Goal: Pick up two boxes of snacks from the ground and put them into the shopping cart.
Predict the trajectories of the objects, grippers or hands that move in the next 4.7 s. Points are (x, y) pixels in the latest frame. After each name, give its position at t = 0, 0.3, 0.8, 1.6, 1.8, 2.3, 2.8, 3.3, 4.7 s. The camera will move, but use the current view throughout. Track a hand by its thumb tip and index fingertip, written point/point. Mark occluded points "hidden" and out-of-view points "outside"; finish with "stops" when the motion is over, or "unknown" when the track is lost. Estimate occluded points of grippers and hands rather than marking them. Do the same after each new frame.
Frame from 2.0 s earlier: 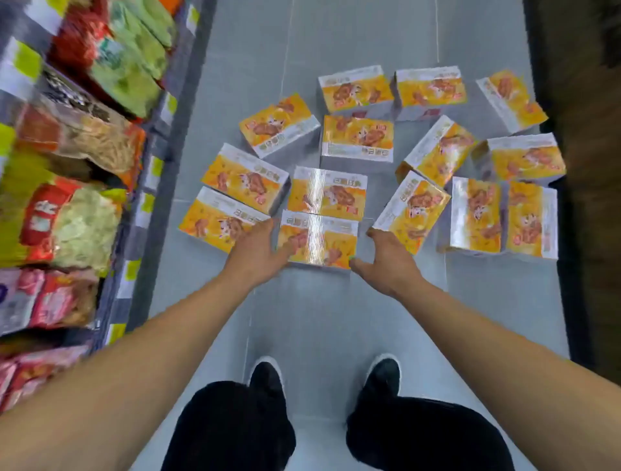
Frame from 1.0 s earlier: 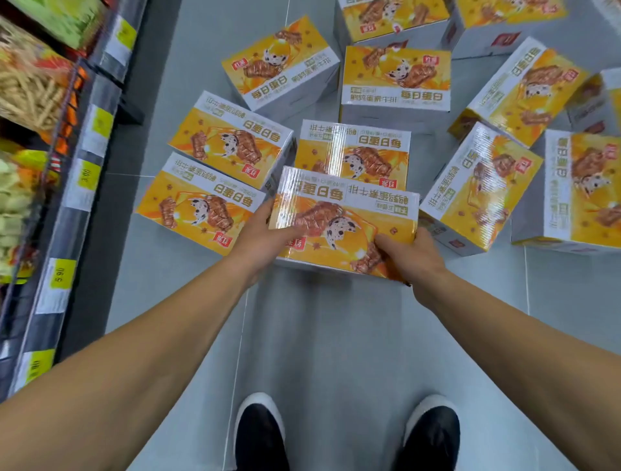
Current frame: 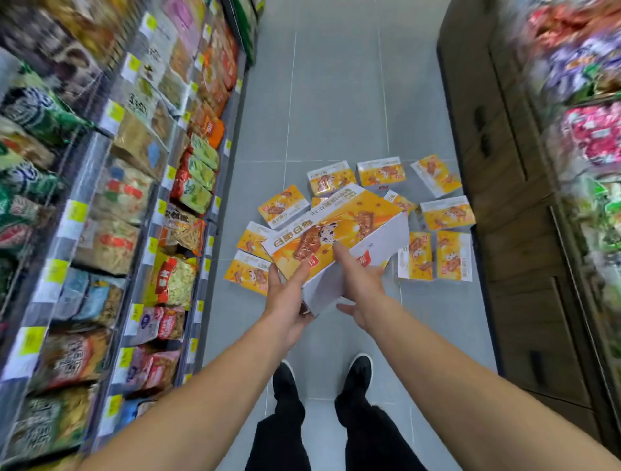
yellow and white snack box: (337, 243) (358, 261) (320, 417) outside hidden hidden hidden hidden hidden
left hand: (309, 262)/(284, 256) (323, 296)/(306, 292) (300, 386)/(339, 301) outside outside unknown
right hand: (335, 243)/(359, 266) (347, 268)/(386, 261) (329, 433)/(363, 353) outside unknown

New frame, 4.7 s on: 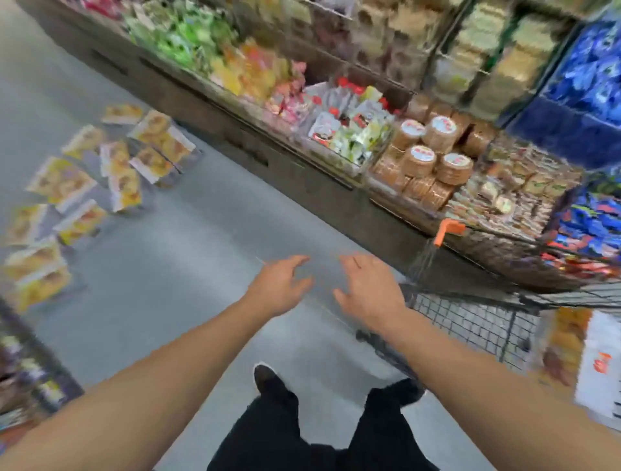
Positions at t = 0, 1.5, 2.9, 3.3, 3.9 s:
yellow and white snack box: (43, 287) (43, 287) (23, 269) outside outside
left hand: (312, 279)/(307, 258) outside outside outside outside
right hand: (333, 288)/(341, 259) outside (29, 252)/(48, 257) outside outside

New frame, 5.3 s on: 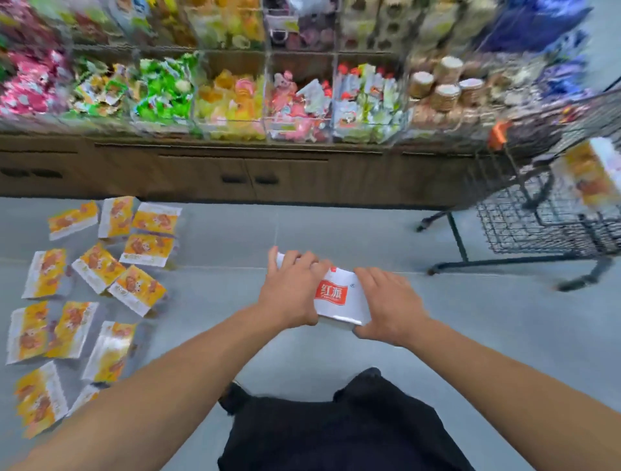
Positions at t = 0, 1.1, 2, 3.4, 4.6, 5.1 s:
yellow and white snack box: (328, 291) outside (600, 145) hidden hidden hidden
left hand: (316, 313)/(329, 263) outside/(611, 113) (604, 158)/(595, 151) (435, 198)/(406, 195) outside outside
right hand: (351, 326)/(353, 274) outside (591, 180)/(603, 160) (458, 193)/(438, 166) outside (15, 429)/(13, 414)

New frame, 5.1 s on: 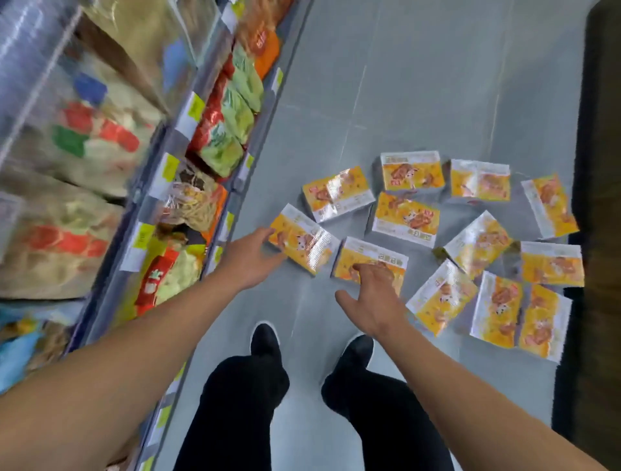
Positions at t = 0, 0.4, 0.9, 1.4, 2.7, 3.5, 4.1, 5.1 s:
yellow and white snack box: (303, 239) (303, 239) (299, 239) (333, 226) outside outside hidden hidden
left hand: (288, 252)/(274, 230) (285, 236)/(271, 225) (279, 237)/(276, 233) (315, 202)/(307, 175) outside unknown
right hand: (340, 293)/(355, 271) (312, 264)/(323, 258) (311, 258)/(323, 260) (349, 275)/(361, 282) outside unknown

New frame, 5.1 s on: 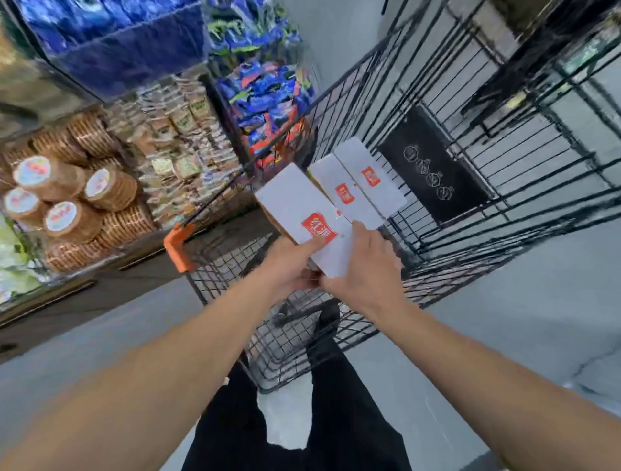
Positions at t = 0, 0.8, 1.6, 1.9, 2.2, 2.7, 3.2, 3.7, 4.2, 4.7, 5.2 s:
yellow and white snack box: (306, 216) (311, 219) (316, 212) stops
left hand: (328, 237)/(328, 237) (322, 221)/(323, 217) (312, 215)/(303, 219) (267, 262)/(262, 259) (154, 387)/(141, 374) outside outside outside outside outside outside
right hand: (319, 275)/(357, 224) (332, 232)/(359, 207) (348, 240)/(360, 229) (284, 274)/(291, 266) (168, 383)/(177, 357) outside outside outside outside outside outside

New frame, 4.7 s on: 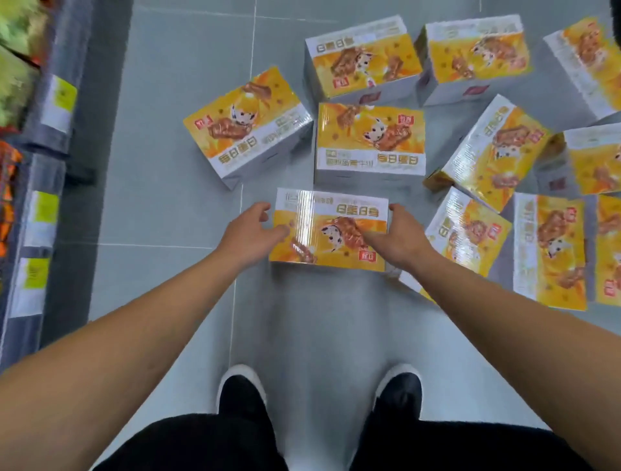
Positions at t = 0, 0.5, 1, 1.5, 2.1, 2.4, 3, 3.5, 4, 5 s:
yellow and white snack box: (329, 230) (328, 222) (581, 244) hidden hidden hidden hidden hidden hidden hidden
left hand: (294, 227)/(271, 207) (287, 218)/(286, 208) unknown
right hand: (356, 229)/(375, 219) (354, 204)/(386, 197) unknown

